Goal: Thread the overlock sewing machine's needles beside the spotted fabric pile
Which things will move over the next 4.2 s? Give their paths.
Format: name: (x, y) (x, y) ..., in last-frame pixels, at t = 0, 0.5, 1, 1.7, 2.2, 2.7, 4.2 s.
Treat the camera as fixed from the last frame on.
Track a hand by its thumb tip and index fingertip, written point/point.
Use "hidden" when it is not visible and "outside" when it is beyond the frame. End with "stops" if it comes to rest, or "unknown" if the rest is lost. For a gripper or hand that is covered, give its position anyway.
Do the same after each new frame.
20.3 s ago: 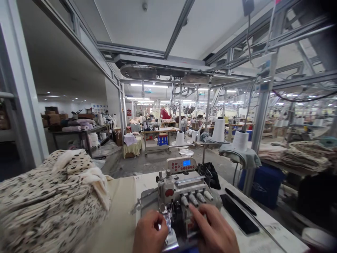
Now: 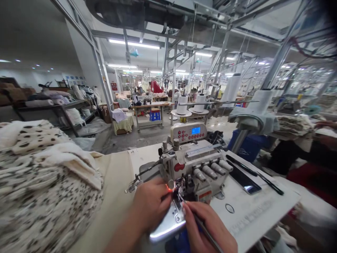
left hand: (169, 193)/(168, 203) (171, 191)/(168, 200) (170, 192)/(168, 200) (172, 192)/(169, 202) (168, 191)/(167, 201) (156, 206)/(158, 210) (152, 219)/(156, 220)

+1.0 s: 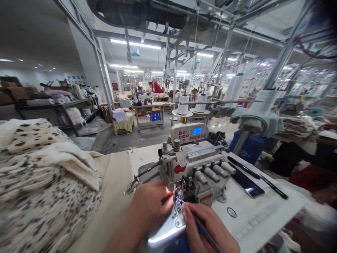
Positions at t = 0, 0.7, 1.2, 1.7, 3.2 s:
long metal tweezers: hidden (198, 224) (197, 226) (206, 227) (200, 225)
left hand: (170, 194)/(168, 203) (172, 194)/(169, 205) (168, 194)/(167, 204) (155, 209)/(157, 214) (151, 222)/(155, 224)

